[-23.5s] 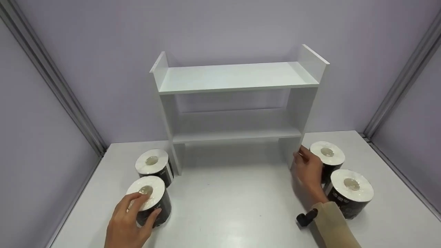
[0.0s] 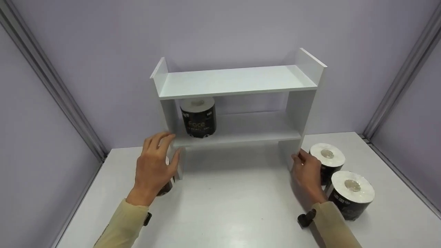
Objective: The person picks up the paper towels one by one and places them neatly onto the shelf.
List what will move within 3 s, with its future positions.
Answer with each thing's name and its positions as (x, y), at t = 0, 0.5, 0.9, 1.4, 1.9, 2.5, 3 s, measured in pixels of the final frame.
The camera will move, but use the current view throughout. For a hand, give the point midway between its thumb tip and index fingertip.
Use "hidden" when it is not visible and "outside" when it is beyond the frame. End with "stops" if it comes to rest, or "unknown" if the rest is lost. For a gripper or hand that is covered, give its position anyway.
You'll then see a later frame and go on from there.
left hand: (180, 143) (173, 148) (168, 153) (164, 158) (162, 162) (160, 168) (160, 170)

